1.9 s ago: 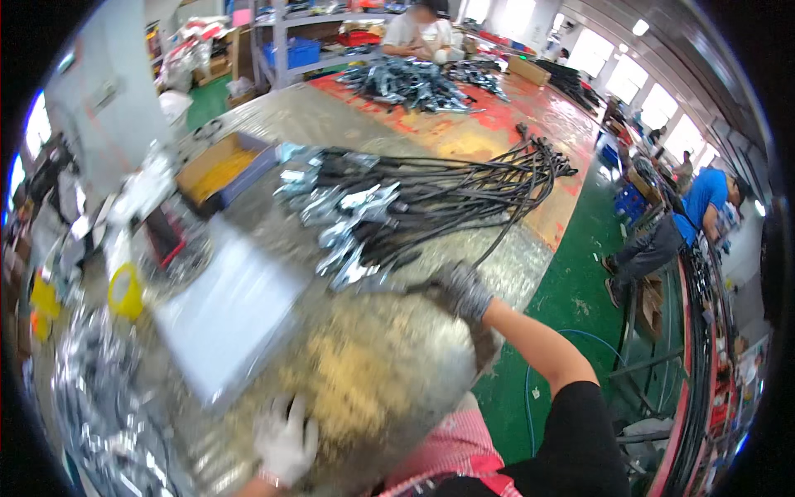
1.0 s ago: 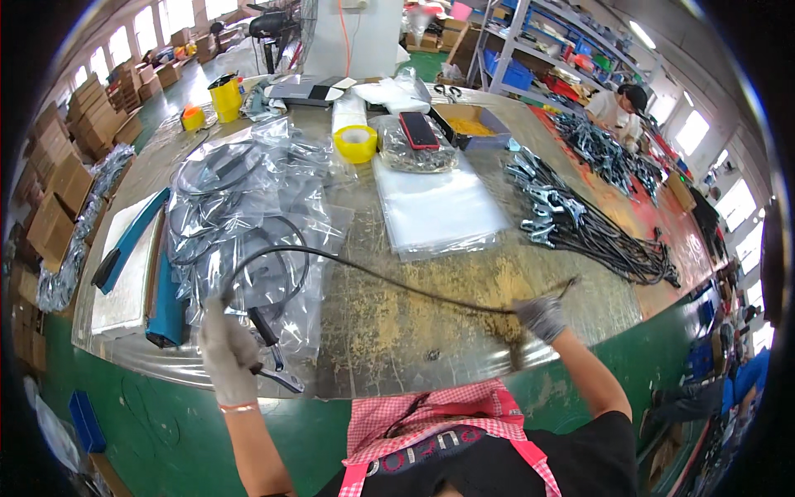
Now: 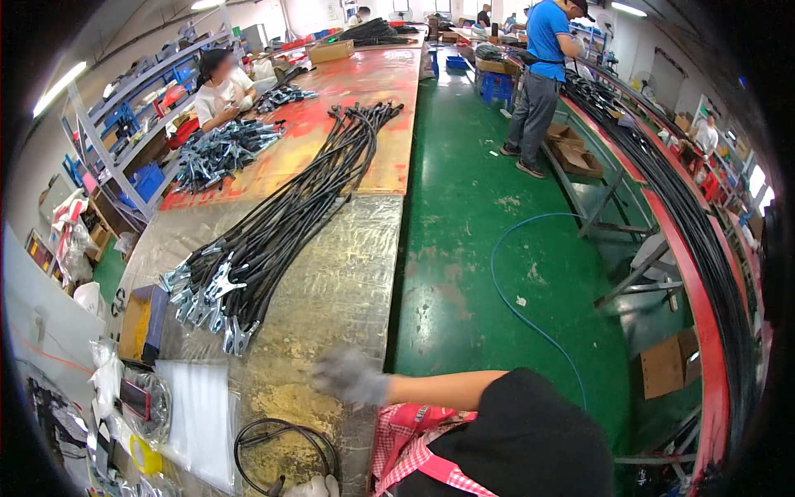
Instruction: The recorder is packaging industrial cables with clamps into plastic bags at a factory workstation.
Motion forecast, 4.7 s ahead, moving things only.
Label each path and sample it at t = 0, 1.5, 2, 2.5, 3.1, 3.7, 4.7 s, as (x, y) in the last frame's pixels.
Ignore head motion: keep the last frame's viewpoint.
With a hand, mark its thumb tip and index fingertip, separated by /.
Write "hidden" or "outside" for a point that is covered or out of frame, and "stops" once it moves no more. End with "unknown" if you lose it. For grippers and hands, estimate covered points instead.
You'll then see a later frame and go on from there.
black cable with metal clamp: (286, 457) (283, 469) (293, 478) (297, 480) (283, 477) (300, 463) (316, 441)
clear plastic bag: (196, 420) (196, 420) (196, 420) (196, 420) (196, 420) (196, 420) (207, 400)
left hand: (330, 481)/(322, 476) (333, 494)/(326, 477) (299, 468)/(272, 460) (285, 447)/(256, 441) (290, 454)/(262, 443) (293, 456)/(266, 444) (300, 455)/(266, 441)
right hand: (325, 383)/(319, 372) (281, 417)/(257, 389) (271, 434)/(268, 425) (274, 420)/(261, 419) (362, 358)/(352, 345) (507, 405)/(507, 406) (269, 436)/(250, 431)

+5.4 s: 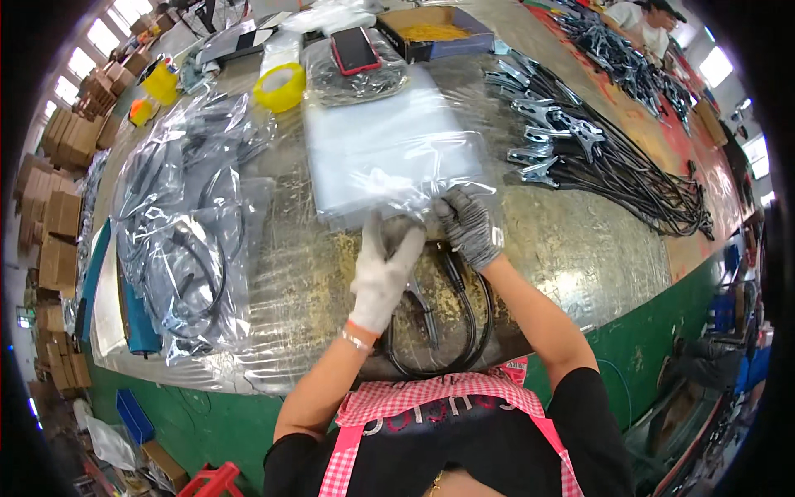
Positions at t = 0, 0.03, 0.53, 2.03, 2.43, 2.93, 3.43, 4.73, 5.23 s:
clear plastic bag: (395, 159) (391, 160) (396, 159) (386, 161) (373, 168) (389, 179) (414, 265) (268, 297) (268, 297)
left hand: (418, 239)/(393, 213) (414, 225)/(388, 203) (392, 240)/(367, 226) (303, 230)/(309, 223) (325, 235)/(337, 253) (315, 231)/(341, 219) (383, 319)/(378, 311) (236, 365)/(223, 354) (205, 342)/(183, 332)
right hand: (432, 206)/(435, 205) (428, 211)/(433, 208) (430, 203)/(438, 202) (488, 188)/(495, 182) (386, 260)/(401, 216) (455, 218)/(466, 205) (485, 315)/(465, 314) (472, 166)/(470, 153) (245, 265)/(241, 279)

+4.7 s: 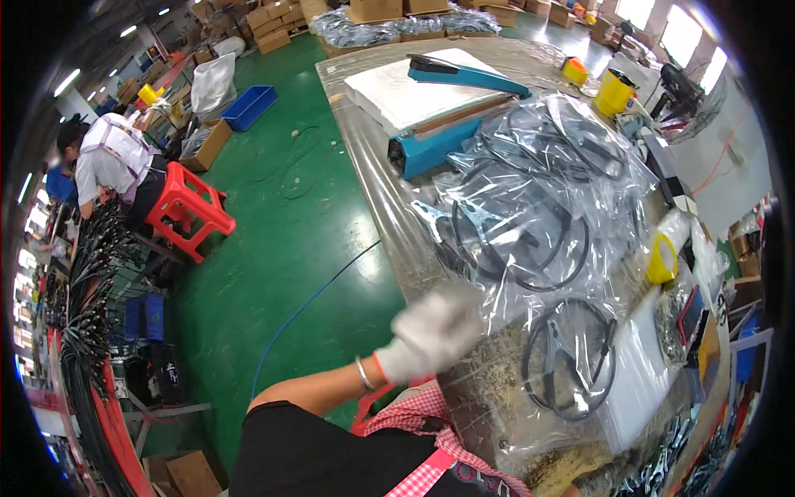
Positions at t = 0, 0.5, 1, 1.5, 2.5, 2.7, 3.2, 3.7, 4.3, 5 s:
black cable with metal clamp: (569, 360) (569, 360) (569, 360) (569, 360) (569, 360) (577, 365) (604, 366) (476, 242) (481, 235) (488, 232)
clear plastic bag: (559, 370) (559, 370) (559, 370) (559, 370) (559, 370) (572, 380) (597, 381) (479, 259) (481, 252) (485, 255)
bunch of bagged cables: (512, 234) (520, 227) (534, 210) (470, 268) (474, 253) stops
left hand: (475, 329)/(478, 306) (452, 252)/(454, 220) (502, 199)/(485, 217) (433, 267)/(432, 258) (537, 384)/(530, 341) (549, 367)/(526, 342) (586, 349)/(592, 323) (460, 230)/(450, 190) (508, 226)/(498, 182) (549, 441)/(572, 419)
right hand: (622, 443)/(629, 436) (543, 292)/(522, 284) (569, 239)/(539, 233) (507, 308)/(478, 298) (595, 407)/(596, 398) (560, 412)/(567, 404) (560, 432)/(566, 421) (551, 415)/(556, 405) (546, 410)/(551, 400) (587, 444)/(601, 434)

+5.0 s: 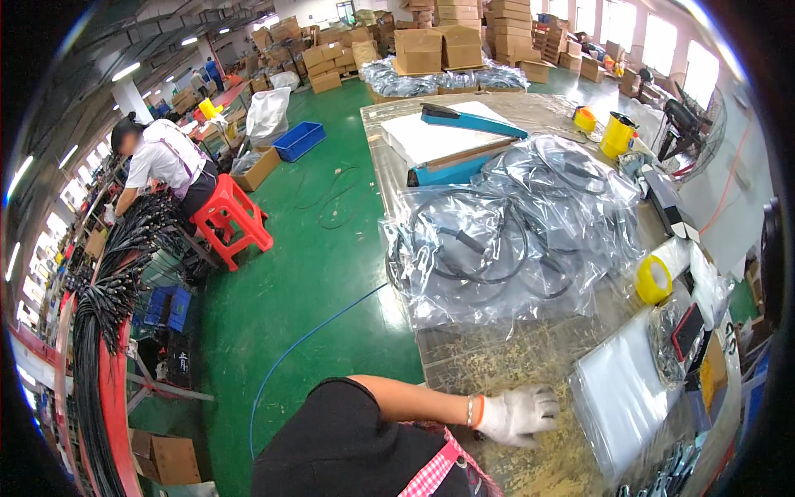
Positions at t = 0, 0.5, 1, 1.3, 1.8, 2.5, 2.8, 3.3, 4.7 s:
black cable with metal clamp: hidden hidden outside outside (631, 465) (575, 463) (545, 454) (541, 448) (531, 468)
left hand: (529, 446)/(553, 423) (529, 444)/(549, 425) (592, 412)/(591, 408) outside (628, 390)/(639, 383) outside/(506, 481) (463, 491)/(473, 468) (497, 402)/(518, 377) (589, 417)/(583, 400)
right hand: (571, 456)/(587, 446) outside outside outside outside outside/(571, 492) (568, 461)/(578, 454) (560, 462)/(579, 457) (586, 424)/(591, 427)

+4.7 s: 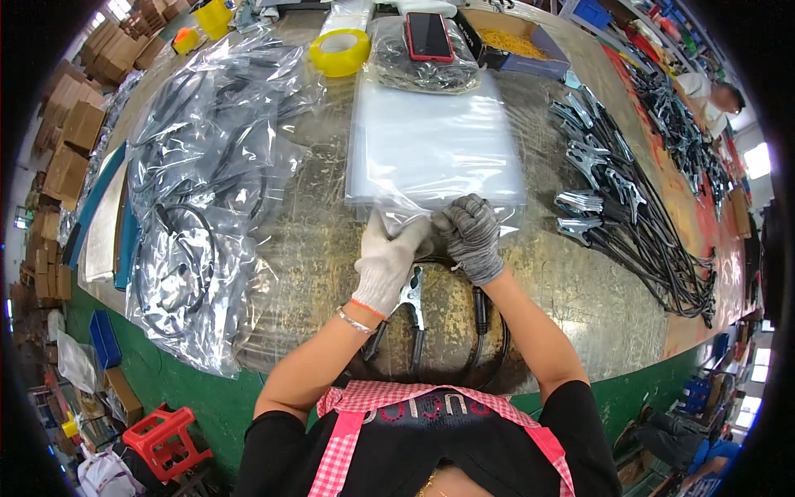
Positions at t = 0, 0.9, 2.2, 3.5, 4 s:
black cable with metal clamp: (441, 321) (441, 321) (429, 304) hidden (161, 280)
clear plastic bag: (435, 155) (431, 202) (438, 237) (61, 270) (171, 284)
left hand: (422, 216)/(404, 207) (367, 228)/(384, 214) (377, 300)/(376, 287) (51, 308)/(78, 312) (188, 297)/(169, 279)
right hand: (437, 215)/(445, 210) (489, 263)/(483, 257) (469, 257)/(457, 252) (237, 52)/(236, 47) (348, 180)/(346, 169)

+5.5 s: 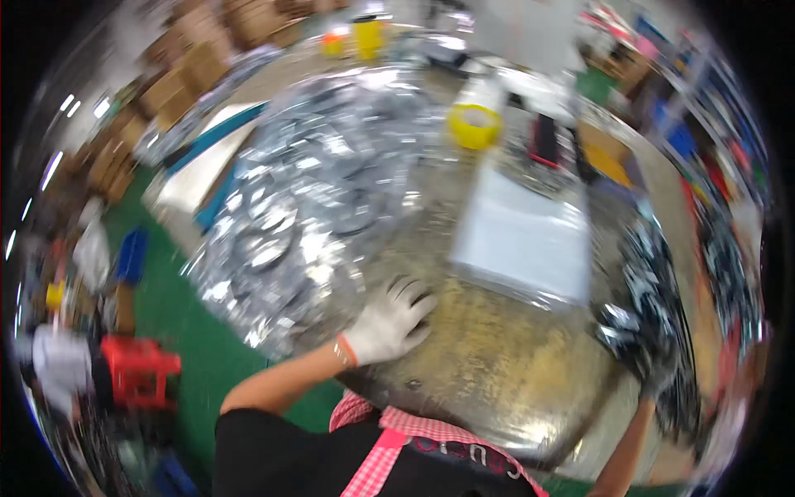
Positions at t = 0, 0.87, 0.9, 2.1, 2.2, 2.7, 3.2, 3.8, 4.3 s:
black cable with metal clamp: (658, 367) (663, 377) (650, 381) (523, 359) (527, 321) (478, 369) (473, 376) (473, 377) (486, 378)
left hand: (425, 325)/(432, 300) (461, 313)/(466, 296) (476, 309)/(479, 296) (506, 253)/(513, 286) (512, 300)/(507, 271) (442, 428)/(438, 412) (486, 359)/(500, 324) (495, 373)/(508, 337) (498, 373)/(513, 346)
right hand: (655, 348)/(666, 339) (656, 351)/(654, 342) (632, 346)/(629, 336) (596, 299)/(609, 295) (613, 292)/(594, 294) (524, 328)/(528, 323) (499, 343)/(503, 330) (527, 314)/(522, 293) (519, 295)/(523, 288)

